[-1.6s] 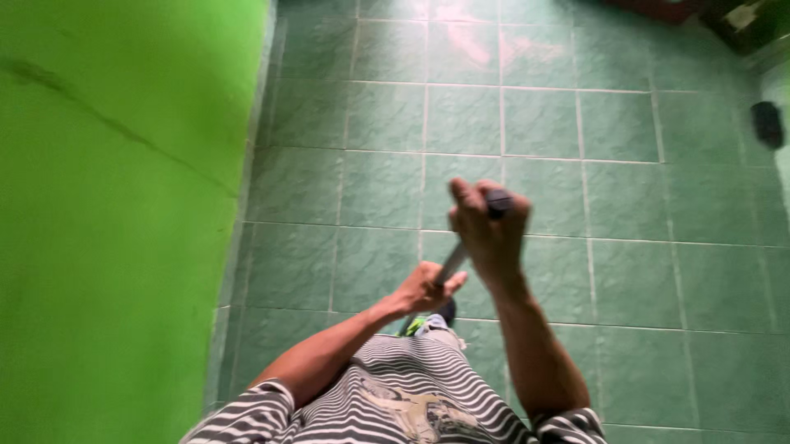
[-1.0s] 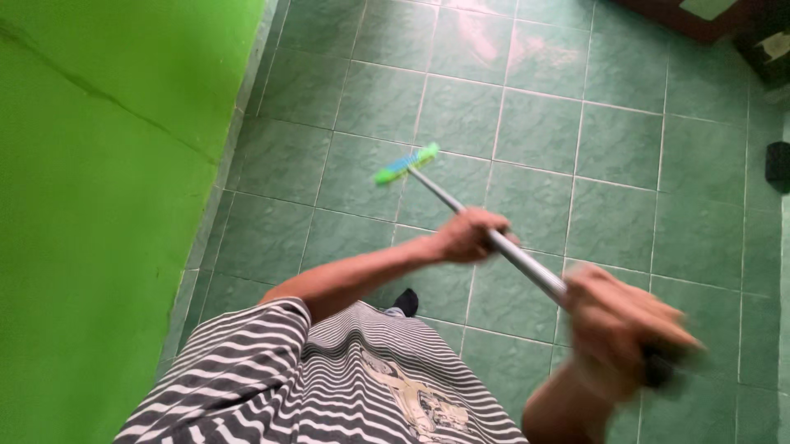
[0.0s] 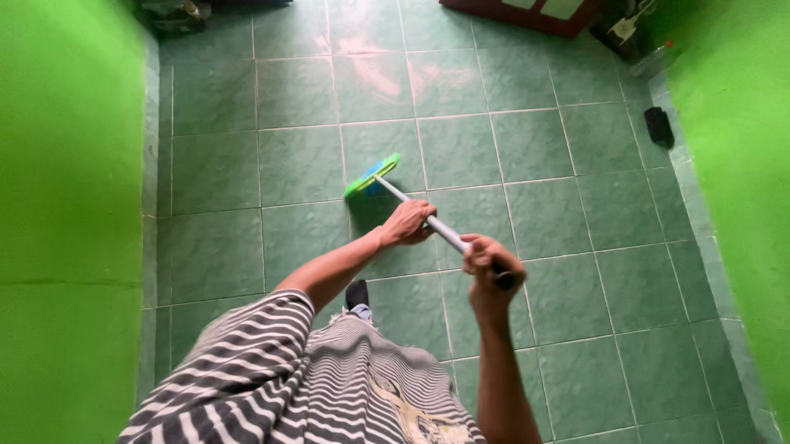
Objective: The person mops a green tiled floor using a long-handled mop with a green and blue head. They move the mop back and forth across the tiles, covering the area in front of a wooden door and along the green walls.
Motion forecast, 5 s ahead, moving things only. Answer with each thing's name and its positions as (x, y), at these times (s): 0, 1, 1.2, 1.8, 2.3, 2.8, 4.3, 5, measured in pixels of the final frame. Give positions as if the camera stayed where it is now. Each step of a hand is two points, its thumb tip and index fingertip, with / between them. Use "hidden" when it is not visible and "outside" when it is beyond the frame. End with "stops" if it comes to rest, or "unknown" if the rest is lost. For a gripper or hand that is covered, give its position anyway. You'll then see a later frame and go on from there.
long-handled mop with green and blue head: (426, 218) (411, 130) (471, 94) (566, 156) (483, 60) (504, 30) (469, 49) outside
left hand: (437, 230)/(433, 224) (419, 159)/(418, 158) (491, 132)/(476, 136) (557, 200)/(546, 199) (487, 112)/(489, 94) (514, 87)/(505, 92) (458, 102)/(454, 115) outside
right hand: (485, 253)/(485, 271) (462, 164)/(460, 179) (595, 113)/(582, 124) (652, 116)/(644, 131) (530, 77)/(528, 87) outside outside outside

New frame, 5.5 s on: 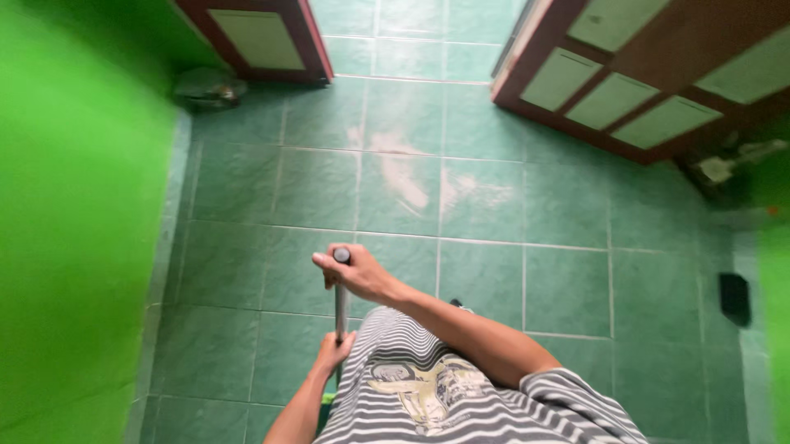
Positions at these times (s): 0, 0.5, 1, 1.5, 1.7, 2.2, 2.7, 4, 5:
long-handled mop with green and blue head: (339, 331) (390, 177) (545, 155) (559, 130) (540, 114) outside (498, 22) (597, 27) (588, 154)
left hand: (362, 323)/(350, 341) (407, 177)/(401, 177) (531, 202)/(530, 196) (549, 172)/(540, 170) (515, 149)/(523, 144) (495, 41)/(491, 40) (486, 88)/(489, 88) (555, 86)/(559, 84) (550, 230)/(556, 228)
right hand: (317, 249)/(327, 266) (347, 192)/(381, 202) (682, 16)/(668, 62) (583, 69)/(594, 87) (565, 50)/(581, 66) outside outside outside (648, 54)/(661, 80)

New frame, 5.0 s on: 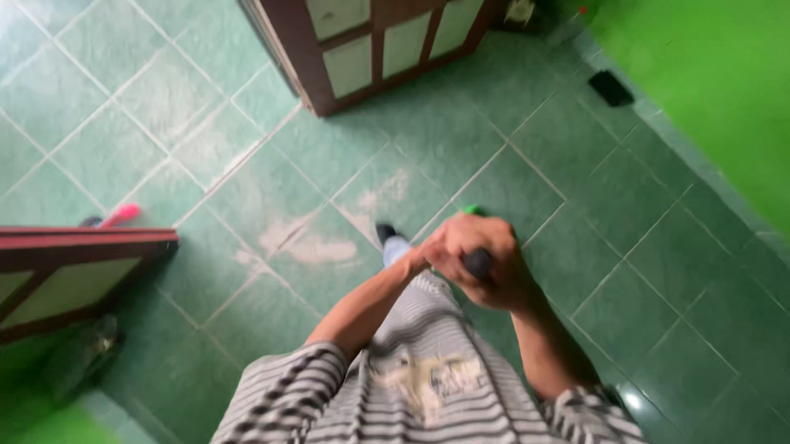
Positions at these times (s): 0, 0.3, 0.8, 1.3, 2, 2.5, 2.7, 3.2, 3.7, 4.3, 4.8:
long-handled mop with green and blue head: (454, 244) (405, 248) (485, 282) (603, 365) (455, 434) outside outside outside outside outside outside
left hand: (478, 273)/(480, 264) (407, 240)/(404, 238) (482, 261)/(474, 261) (579, 343)/(572, 339) (442, 361)/(432, 381) outside outside outside outside outside outside
right hand: (433, 258)/(465, 265) (461, 294)/(473, 299) (659, 395)/(638, 389) outside outside outside outside outside outside outside outside

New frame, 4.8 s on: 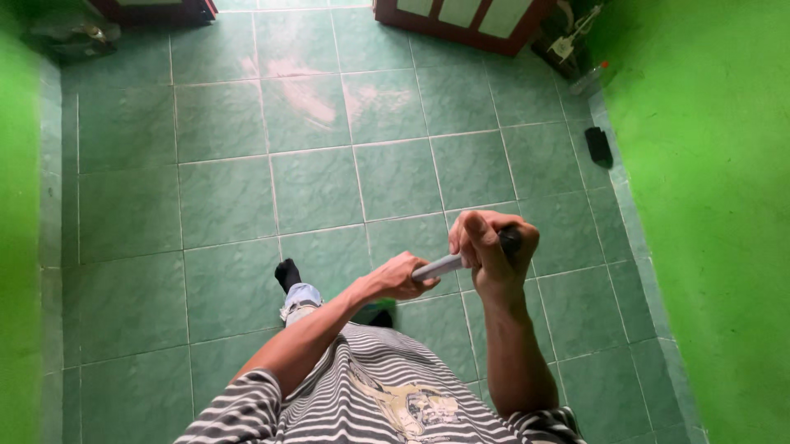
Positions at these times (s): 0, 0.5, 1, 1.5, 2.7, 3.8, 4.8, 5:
long-handled mop with green and blue head: (418, 274) (279, 141) (252, 109) (275, 35) (409, 52) outside outside outside
left hand: (427, 283)/(429, 280) (313, 160)/(314, 148) (309, 164)/(309, 161) (303, 74)/(303, 62) (399, 110)/(402, 108) (403, 13)/(410, 16) outside outside
right hand: (480, 223)/(483, 263) (238, 175)/(259, 190) outside/(229, 45) (241, 45)/(260, 53) outside/(425, 15) outside outside outside

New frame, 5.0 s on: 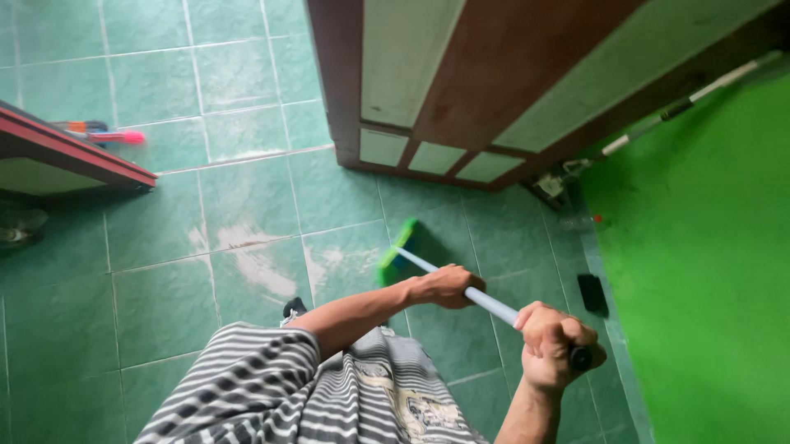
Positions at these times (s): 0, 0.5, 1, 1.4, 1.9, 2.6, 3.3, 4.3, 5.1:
long-handled mop with green and blue head: (470, 294) (276, 171) (182, 248) (152, 172) (144, 143) (235, 305) (225, 408) outside outside
left hand: (471, 302)/(476, 298) (310, 178)/(298, 181) (234, 255)/(229, 267) (208, 184)/(202, 186) (212, 160)/(201, 172) (268, 296)/(264, 304) (293, 341)/(279, 348) outside outside
right hand: (547, 317)/(548, 347) (311, 199)/(322, 214) (132, 133)/(149, 160) (80, 130)/(103, 148) (76, 58)/(134, 110) (175, 266)/(183, 274) outside outside outside

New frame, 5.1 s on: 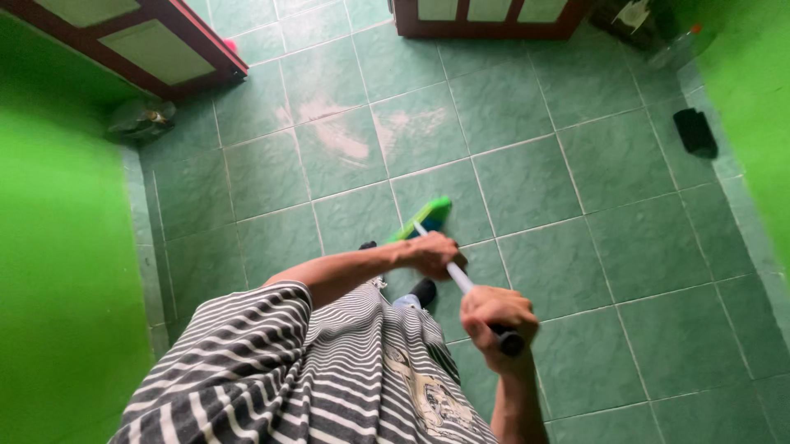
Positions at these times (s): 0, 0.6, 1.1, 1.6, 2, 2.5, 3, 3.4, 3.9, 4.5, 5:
long-handled mop with green and blue head: (452, 268) (439, 250) (324, 167) (284, 27) (388, 70) (379, 31) outside outside (222, 97) outside (265, 208)
left hand: (450, 276)/(449, 272) (461, 269)/(458, 264) (358, 204)/(365, 200) (351, 68)/(338, 76) (426, 134)/(425, 135) (399, 93)/(398, 93) outside outside (256, 124)/(261, 137) outside (300, 221)/(300, 230)
right hand: (471, 321)/(479, 326) (445, 316)/(467, 313) (275, 137)/(295, 154) (209, 3)/(238, 24) outside outside outside outside (149, 22)/(167, 32) outside (209, 116)/(228, 126)

